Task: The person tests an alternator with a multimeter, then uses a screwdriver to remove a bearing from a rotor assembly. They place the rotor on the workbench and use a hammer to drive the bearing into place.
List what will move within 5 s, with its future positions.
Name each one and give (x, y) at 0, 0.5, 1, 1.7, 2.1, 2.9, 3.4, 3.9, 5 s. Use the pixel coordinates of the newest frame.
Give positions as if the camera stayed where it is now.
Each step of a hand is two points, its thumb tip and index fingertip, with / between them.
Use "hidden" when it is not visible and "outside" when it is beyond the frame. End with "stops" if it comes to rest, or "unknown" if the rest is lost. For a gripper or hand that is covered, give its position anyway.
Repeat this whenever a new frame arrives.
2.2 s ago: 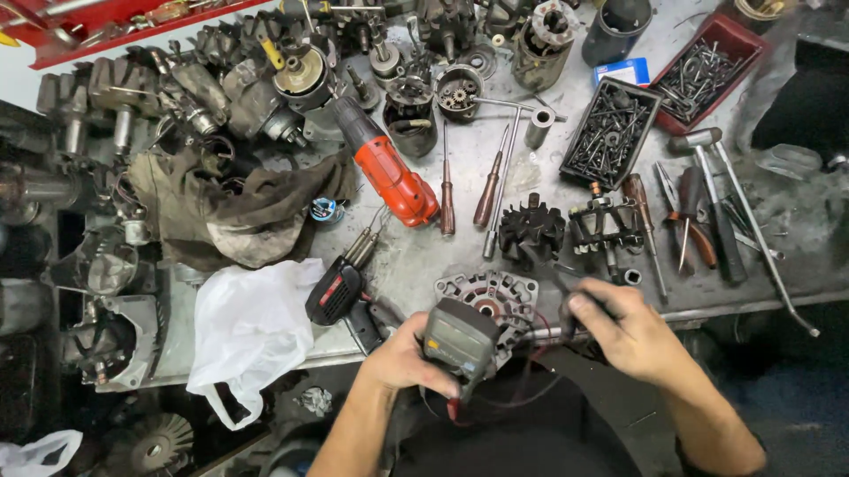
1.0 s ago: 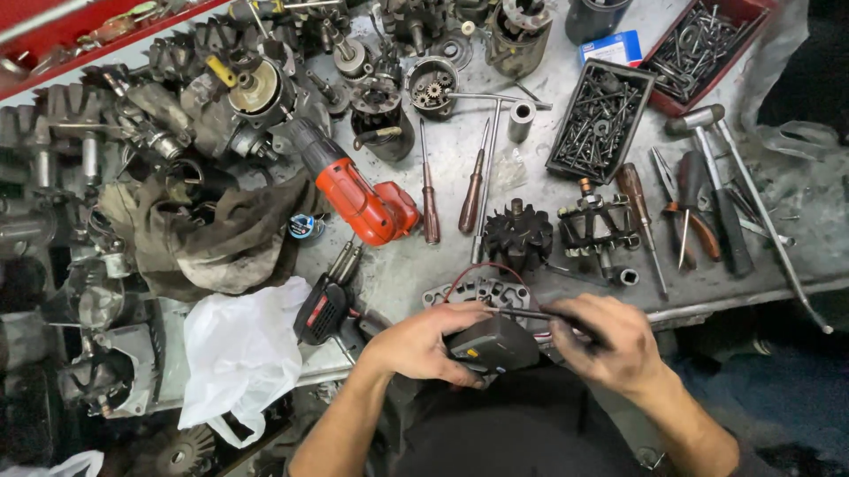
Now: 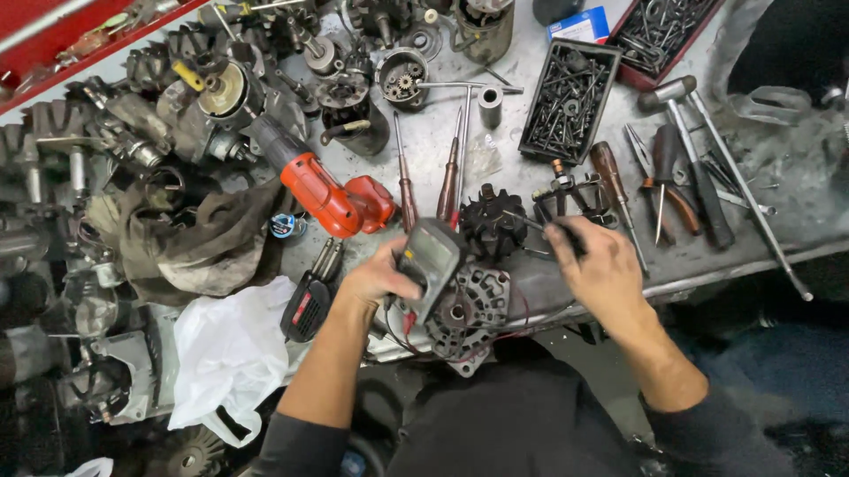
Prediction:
digital multimeter with leads: (427, 266) (435, 252) (442, 247) (450, 246) (448, 274) (332, 450) outside outside (266, 357)
black test probe: (554, 232) (545, 221) (544, 218) (550, 218) (518, 305) outside hidden hidden (232, 337)
left hand: (413, 298)/(436, 251) (423, 270)/(447, 237) (431, 267)/(455, 234) (439, 266)/(465, 234) (432, 287)/(442, 250) outside/(279, 471) outside outside (192, 438)/(170, 431)
right hand: (549, 230)/(559, 223) (533, 219)/(541, 211) (533, 215)/(542, 208) (537, 215)/(546, 208) (492, 300)/(520, 277) outside outside outside (242, 360)/(257, 313)

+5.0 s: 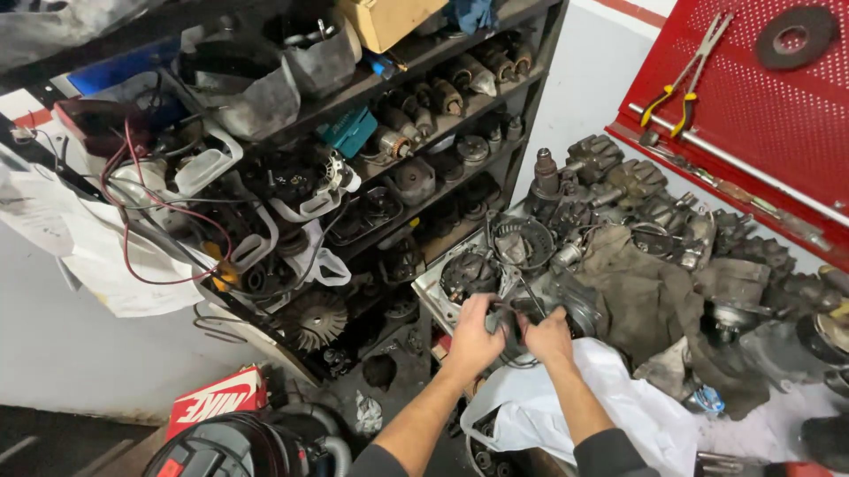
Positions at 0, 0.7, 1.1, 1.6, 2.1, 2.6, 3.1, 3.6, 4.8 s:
digital multimeter with leads: (511, 329) (511, 283) (512, 261) stops
left hand: (502, 325)/(496, 303) (488, 387)/(476, 336) (503, 405)/(502, 397) outside outside outside outside outside outside
right hand: (522, 318)/(561, 311) (563, 431)/(578, 394) outside outside outside outside outside outside outside

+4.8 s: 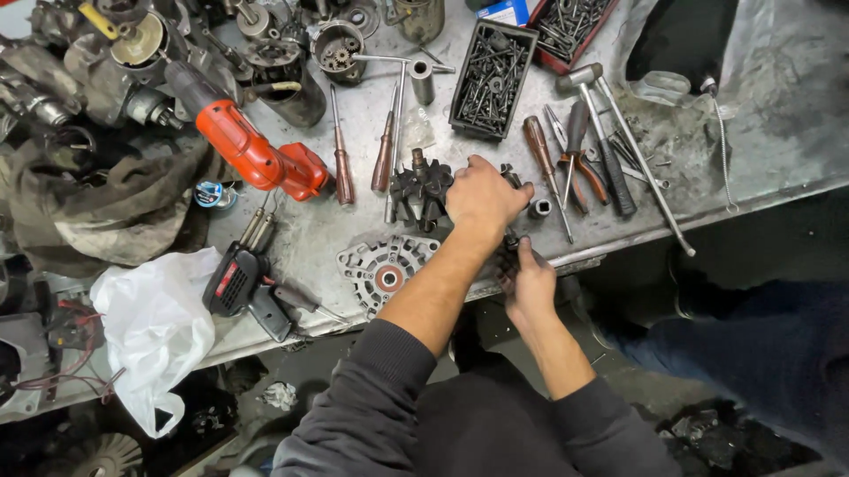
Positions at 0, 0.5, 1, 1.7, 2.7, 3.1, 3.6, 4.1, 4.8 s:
white plastic bag: (155, 322) (155, 322) (155, 322) (155, 322) (155, 322) (176, 323) (226, 329) (223, 343) (209, 348)
black-handled screwdriver: (576, 135) (576, 135) (576, 135) (576, 135) (568, 229) hidden hidden hidden hidden
silver claw rotor with copper rings: (497, 201) (499, 204) (501, 202) (504, 201) (485, 224) stops
left hand: (532, 189)/(473, 169) (530, 191)/(468, 169) (531, 188)/(471, 170) (531, 186)/(473, 170) (291, 341)/(279, 338) (145, 362)/(142, 354) (196, 363)/(196, 342) (214, 365)/(208, 356) (214, 375)/(215, 368)
right hand: (523, 240)/(514, 243) (517, 246)/(516, 242) (527, 237)/(514, 249) (526, 231)/(516, 253) (524, 258)/(553, 237) (375, 357)/(381, 327) (212, 365)/(203, 328) (218, 377)/(215, 329) (216, 388)/(213, 353)

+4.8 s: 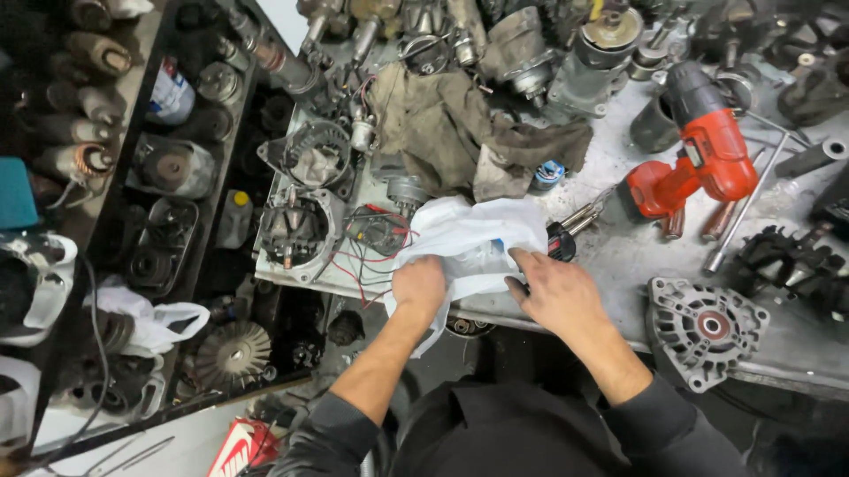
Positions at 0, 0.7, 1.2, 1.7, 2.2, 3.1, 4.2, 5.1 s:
white plastic bag: (471, 245) (474, 202) stops
small blue and white bearing box: (496, 248) (661, 328) (807, 399) outside outside outside outside outside
right hand: (508, 283)/(516, 251) (553, 311)/(563, 283) (741, 414)/(763, 358) outside outside outside outside outside

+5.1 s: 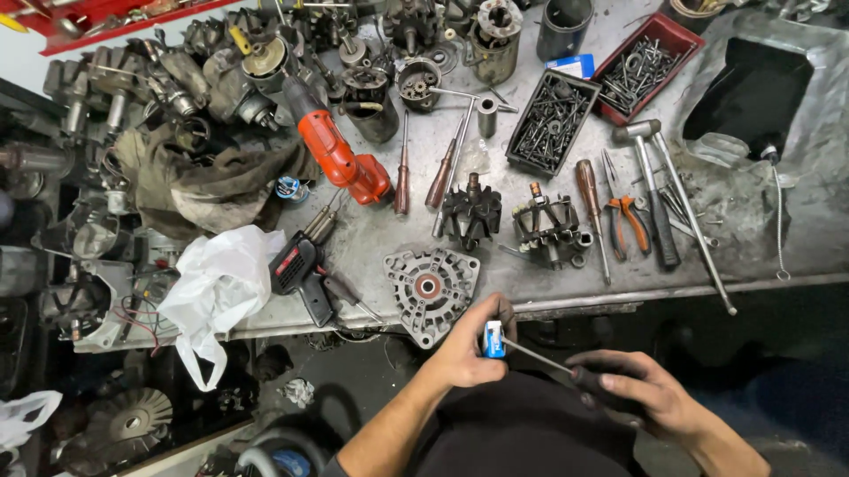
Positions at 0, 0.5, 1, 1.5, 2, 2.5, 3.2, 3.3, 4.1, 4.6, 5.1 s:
small blue and white bearing box: (494, 339) (483, 318) (476, 330) (472, 324) (469, 320) (481, 353) (469, 340) (468, 327) (507, 297) (598, 260) (617, 211)
black-handled screwdriver: (594, 383) (591, 366) (567, 380) (547, 383) (551, 379) (534, 336) (524, 308) (528, 304) (581, 320) (665, 267) (669, 256)
small bearing with orange seal: hidden hidden hidden hidden hidden hidden hidden hidden (430, 279) (410, 248) (437, 222)
left hand: (504, 368)/(506, 327) (508, 334)/(494, 303) (491, 350)/(491, 303) (488, 350)/(489, 310) (496, 346)/(489, 304) (508, 387)/(507, 343) (507, 389)/(506, 353) (509, 370)/(492, 326) (439, 282)/(453, 277) (419, 249)/(407, 236) (443, 240)/(436, 221)
right hand: (603, 384)/(576, 367) (590, 374)/(574, 343) (569, 377)/(548, 366) (553, 378)/(529, 367) (550, 373)/(535, 361) (523, 358)/(526, 309) (504, 327)/(511, 304) (506, 316)/(518, 297) (555, 319)/(566, 301) (645, 270)/(659, 262) (658, 252)/(667, 246)

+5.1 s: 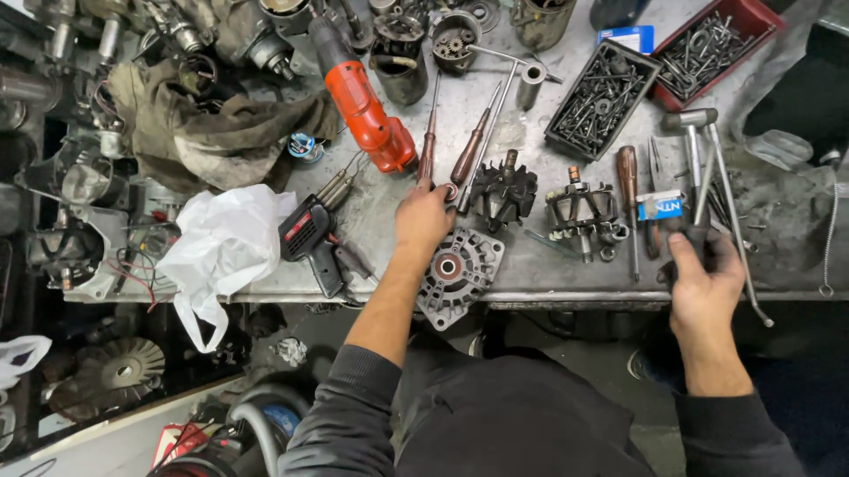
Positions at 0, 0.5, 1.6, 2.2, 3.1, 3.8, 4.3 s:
black-handled screwdriver: (695, 244) (668, 240) (652, 245) stops
small bearing with orange seal: (447, 193) (426, 212) (515, 325) (570, 302) (588, 310) (596, 316) (624, 298)
black alternator rotor: (504, 191) (504, 191) (504, 191) (504, 191) (503, 203) (496, 179) (500, 276)
left hand: (451, 213)/(446, 193) (444, 208)/(440, 208) (516, 326)/(520, 323) (488, 296)/(484, 291) (505, 187)/(506, 174) (512, 206)/(455, 158) (497, 301)/(493, 234)
right hand: (678, 239)/(687, 233) (652, 241)/(676, 230) (521, 331)/(519, 316) (559, 319)/(557, 300) (578, 324)/(586, 302) (572, 314)/(585, 321) (640, 303)/(618, 291)

